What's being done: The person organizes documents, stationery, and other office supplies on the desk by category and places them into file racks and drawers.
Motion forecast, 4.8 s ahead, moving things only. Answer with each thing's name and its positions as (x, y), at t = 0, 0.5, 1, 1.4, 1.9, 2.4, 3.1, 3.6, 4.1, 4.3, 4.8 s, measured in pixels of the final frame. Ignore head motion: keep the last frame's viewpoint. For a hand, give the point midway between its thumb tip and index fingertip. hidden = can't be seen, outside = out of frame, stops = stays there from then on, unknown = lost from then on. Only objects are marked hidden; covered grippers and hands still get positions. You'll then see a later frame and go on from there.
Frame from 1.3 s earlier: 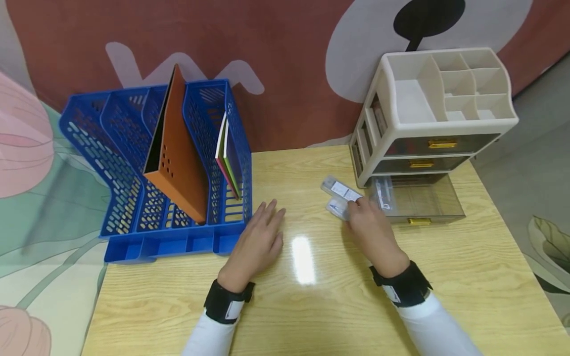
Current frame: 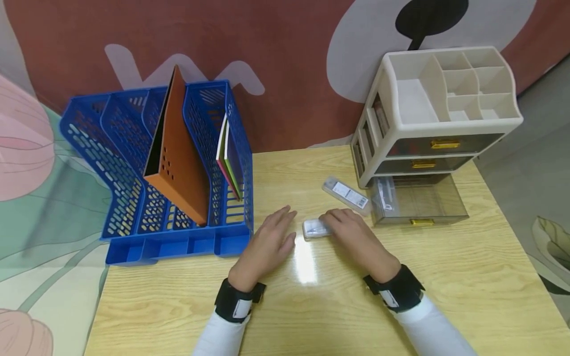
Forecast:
clear plastic case with blue contents: (321, 228) (308, 232) (310, 226) (315, 221) (319, 223) (341, 219) (399, 212) (425, 215) (432, 206) (431, 203) (424, 197)
left hand: (298, 224) (309, 227) (305, 227) (307, 226) (314, 229) (311, 230) (294, 230) (292, 236) (295, 243) (295, 247) (293, 250)
right hand: (329, 224) (319, 226) (322, 219) (335, 209) (333, 215) (353, 212) (414, 198) (432, 198) (434, 190) (433, 187) (430, 181)

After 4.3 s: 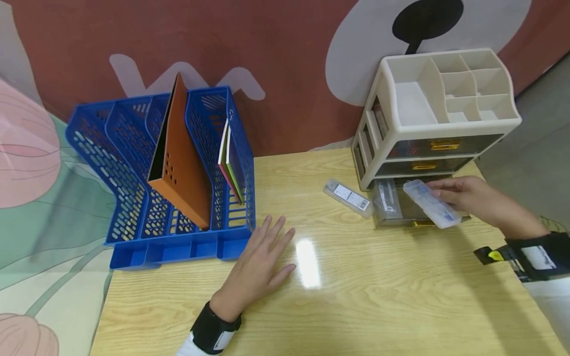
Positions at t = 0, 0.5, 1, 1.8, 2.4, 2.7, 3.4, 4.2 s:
clear plastic case with blue contents: (432, 204) (425, 198) (414, 199) (405, 200) stops
clear plastic case with white label: (348, 197) (348, 197) (348, 197) (348, 197) (348, 197) (348, 197) (343, 196) (335, 197)
left hand: (296, 249) (295, 253) (293, 253) (292, 251) (291, 250) (292, 249) (303, 235) (306, 225)
right hand: (434, 188) (431, 183) (421, 187) (410, 191) (404, 196) (388, 193) (350, 198) (347, 201)

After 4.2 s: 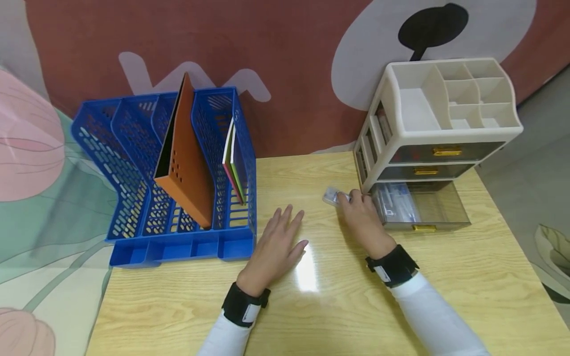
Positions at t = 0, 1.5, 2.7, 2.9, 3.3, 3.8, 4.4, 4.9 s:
clear plastic case with white label: (338, 200) (320, 244) (321, 232) (334, 232) (358, 233) (395, 216) (429, 201) (427, 198)
left hand: (307, 227) (311, 225) (308, 220) (303, 219) (296, 224) (294, 236) (291, 249) (291, 256)
right hand: (348, 204) (324, 236) (332, 242) (343, 244) (369, 246) (405, 231) (438, 214) (433, 206)

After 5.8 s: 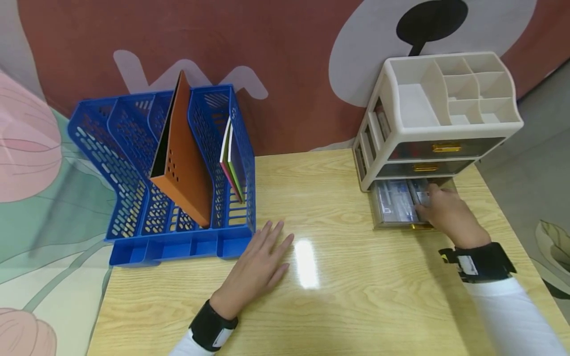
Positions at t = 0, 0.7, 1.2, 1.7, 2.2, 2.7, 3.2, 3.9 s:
smoky transparent drawer with gold handle: (418, 204) (418, 204) (418, 204) (418, 204) (420, 204) (418, 198) (414, 190) (411, 184)
left hand: (291, 252) (296, 240) (300, 230) (304, 231) (306, 231) (305, 236) (303, 240) (300, 239)
right hand: (426, 200) (434, 204) (437, 228) (431, 233) (431, 226) (432, 213) (424, 196) (421, 184)

